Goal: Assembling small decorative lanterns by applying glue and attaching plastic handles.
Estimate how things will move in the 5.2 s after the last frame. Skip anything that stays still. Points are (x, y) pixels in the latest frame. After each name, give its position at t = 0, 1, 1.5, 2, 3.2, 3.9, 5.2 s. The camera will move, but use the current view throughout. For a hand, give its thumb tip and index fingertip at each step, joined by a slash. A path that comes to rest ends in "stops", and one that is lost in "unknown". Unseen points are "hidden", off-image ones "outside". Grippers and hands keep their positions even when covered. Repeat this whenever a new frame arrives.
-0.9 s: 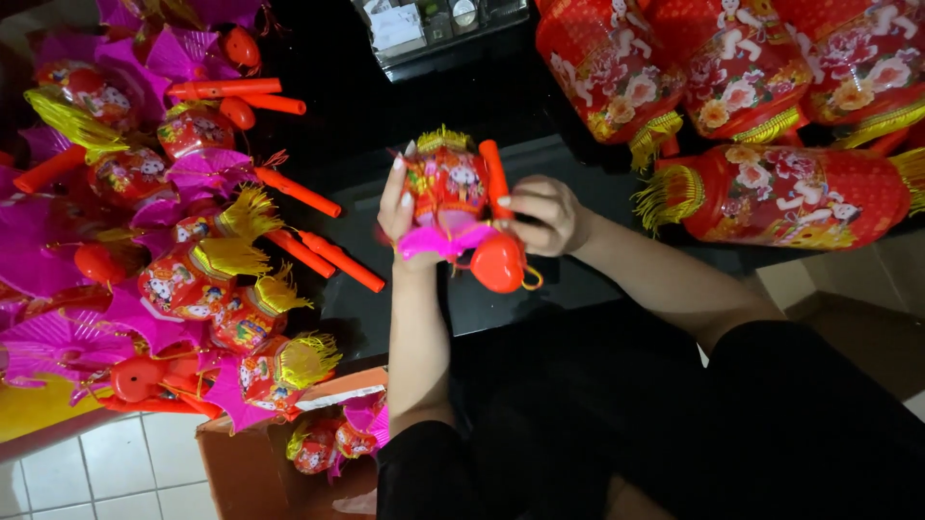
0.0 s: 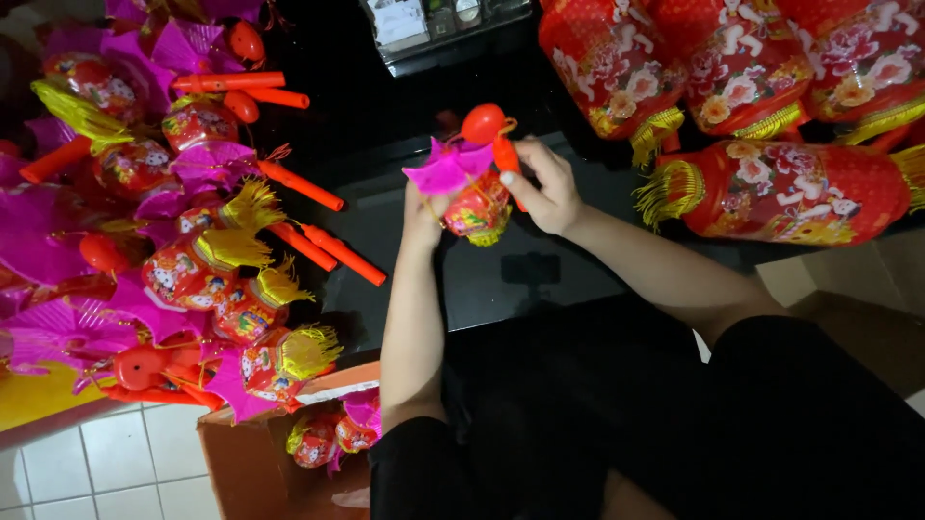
small red lantern with pink roof, yellow tassel and attached handle: (473, 202) (474, 191) (485, 167) (485, 170) (444, 207) (468, 199) (468, 209)
left hand: (435, 185)/(419, 131) (429, 153)/(482, 157) (492, 201)/(496, 184) (484, 229)/(488, 223) (403, 222)/(459, 153) (437, 203)/(467, 167) (430, 229)/(475, 172)
right hand: (502, 173)/(499, 152) (501, 156)/(501, 133) (521, 136)/(532, 126) (525, 133)/(536, 128) (534, 121)/(503, 102) (531, 122)/(487, 126) (525, 128)/(499, 139)

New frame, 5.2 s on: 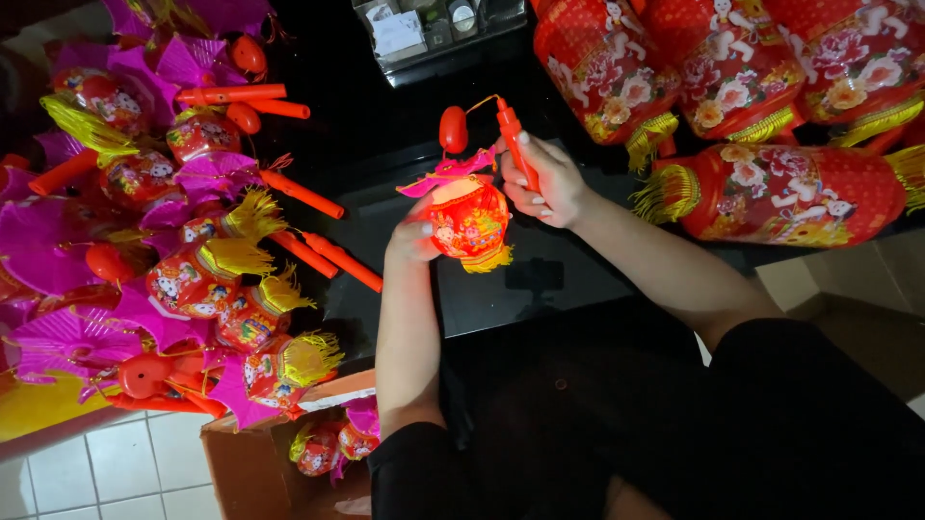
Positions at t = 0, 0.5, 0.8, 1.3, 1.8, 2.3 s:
small red lantern with pink roof, yellow tassel and attached handle: (467, 215) (467, 215) (456, 204) (457, 181) (468, 190) (441, 184)
left hand: (429, 234)/(474, 178) (431, 232)/(480, 179) (413, 240)/(455, 186) (476, 226)/(458, 161) (481, 226)/(442, 168) (469, 211)/(435, 158)
right hand: (521, 135)/(497, 146) (516, 142)/(492, 144) (531, 134)/(494, 142) (502, 174)/(494, 133) (497, 203)/(492, 202) (510, 167)/(510, 127)

